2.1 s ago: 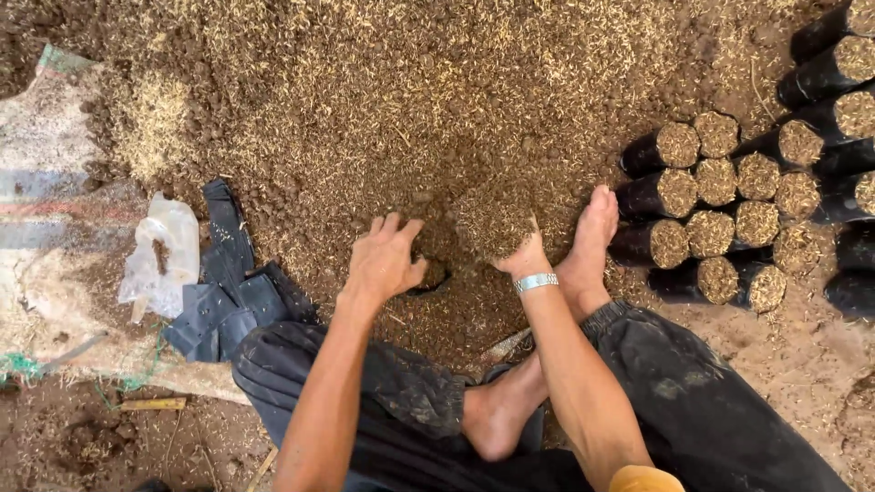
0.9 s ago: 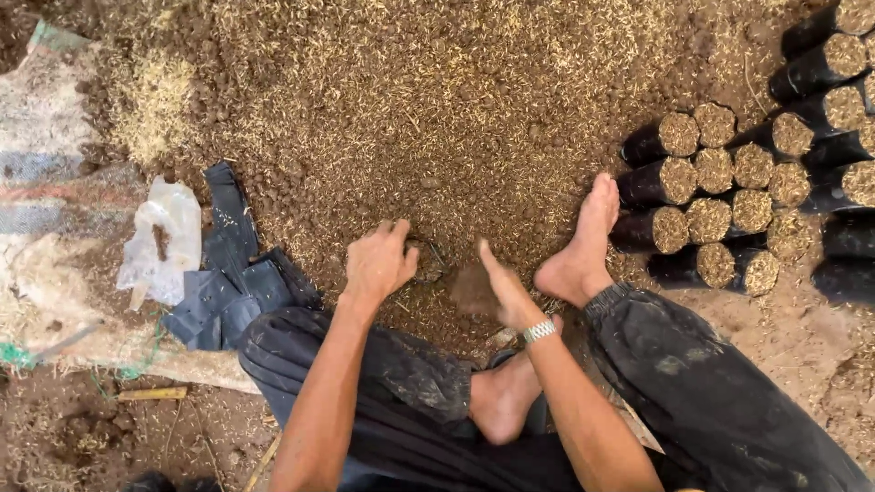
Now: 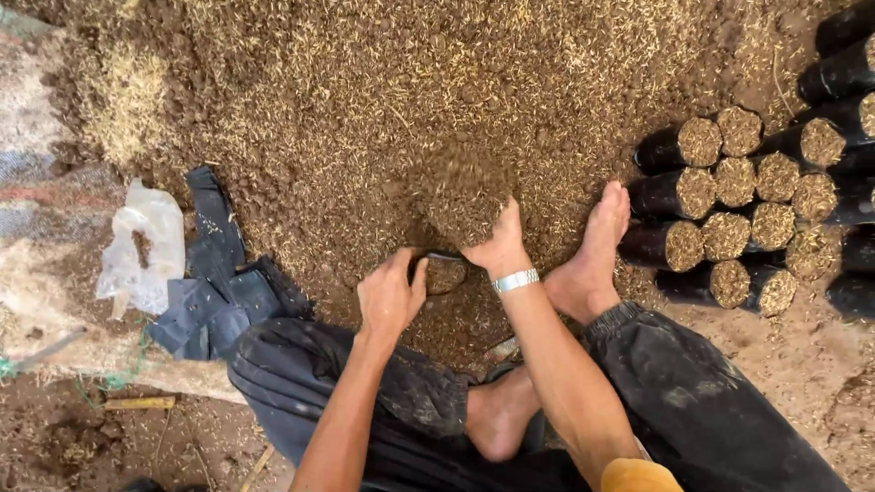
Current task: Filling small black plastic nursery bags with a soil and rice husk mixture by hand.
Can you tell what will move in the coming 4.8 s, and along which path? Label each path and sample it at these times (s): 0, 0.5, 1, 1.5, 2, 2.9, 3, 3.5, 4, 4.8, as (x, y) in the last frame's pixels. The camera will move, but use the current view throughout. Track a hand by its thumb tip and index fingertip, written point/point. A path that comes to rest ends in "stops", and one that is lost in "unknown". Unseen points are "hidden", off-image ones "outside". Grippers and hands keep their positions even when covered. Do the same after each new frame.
left hand: (420, 260)/(416, 258) (412, 264)/(419, 243) (409, 271)/(419, 260) (423, 265)/(427, 271) (383, 235)/(374, 219) (477, 315)/(409, 252) (479, 311)/(408, 251) (450, 304)/(412, 255) (478, 275)/(445, 236) (431, 270)/(399, 283)
right hand: (506, 189)/(475, 193) (451, 237)/(459, 206) (465, 259)/(474, 264) (480, 254)/(480, 259) (498, 198)/(501, 194) (491, 205)/(475, 201) (459, 234)/(449, 222) (431, 283)/(447, 279) (499, 245)/(500, 232) (485, 238)/(505, 243)

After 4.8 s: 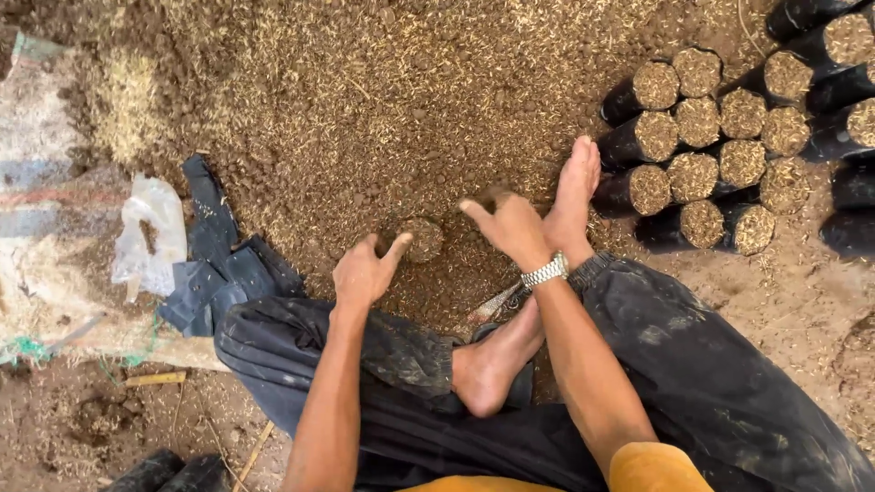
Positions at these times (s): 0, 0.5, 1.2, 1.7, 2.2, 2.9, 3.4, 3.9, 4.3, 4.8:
black plastic nursery bag: (420, 241) (421, 240) (419, 246) (384, 251) (416, 245) (402, 253) (428, 243) (414, 238) stops
left hand: (412, 238)/(387, 256) (415, 244)/(397, 271) (440, 278)/(392, 238) (418, 259)/(373, 224) (441, 268)/(407, 224) (433, 261)/(380, 224) (439, 234)/(437, 222) (450, 232)/(440, 219) (420, 215)/(398, 193) (394, 206)/(360, 175)
right hand: (459, 201)/(482, 208) (429, 236)/(455, 242) (458, 240)/(427, 304) (486, 195)/(438, 225) (468, 137)/(443, 143) (405, 224)/(404, 214) (470, 206)/(472, 199) (476, 210)/(474, 205) (473, 212)/(471, 207) (469, 215)/(467, 208)

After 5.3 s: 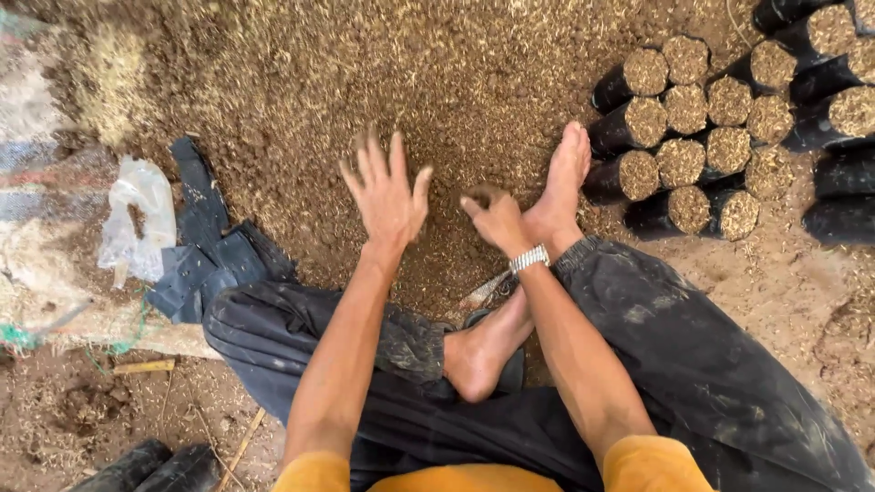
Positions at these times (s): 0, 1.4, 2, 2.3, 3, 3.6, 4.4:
black plastic nursery bag: hidden (406, 236) (708, 37) (794, 11) (764, 46) stops
left hand: (425, 165)/(393, 135) (376, 231)/(371, 228) (520, 174)/(517, 169) (559, 187)/(556, 177) (531, 185)/(533, 171) (452, 180)/(448, 169) (437, 179)/(427, 196)
right hand: (462, 201)/(463, 199) (395, 272)/(416, 205) (656, 55)/(749, 6) (753, 25)/outside (735, 35)/(775, 21) (510, 117)/(530, 89) (467, 194)/(476, 179)

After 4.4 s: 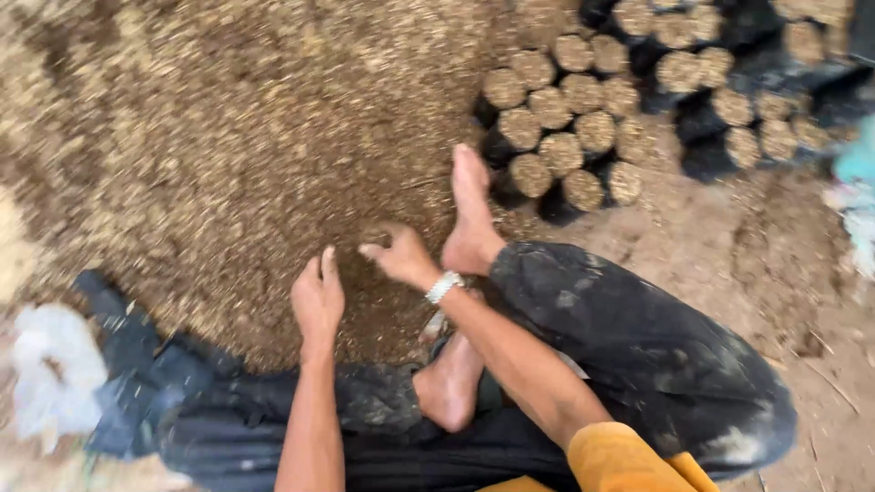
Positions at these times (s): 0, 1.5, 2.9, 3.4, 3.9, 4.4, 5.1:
black plastic nursery bag: hidden (316, 315) (277, 285) (264, 295) (304, 284) (303, 285) (235, 307)
left hand: (329, 253)/(329, 268) (301, 275)/(310, 277) (265, 277)/(258, 288) (247, 283)/(248, 280) (274, 276)/(278, 267) (264, 275)/(271, 269) (229, 300)/(234, 289)
right hand: (364, 255)/(370, 237) (318, 284)/(320, 273) (360, 267)/(329, 330) (343, 180)/(324, 206) (336, 218)/(315, 236) (278, 229)/(283, 255) (343, 259)/(306, 329)

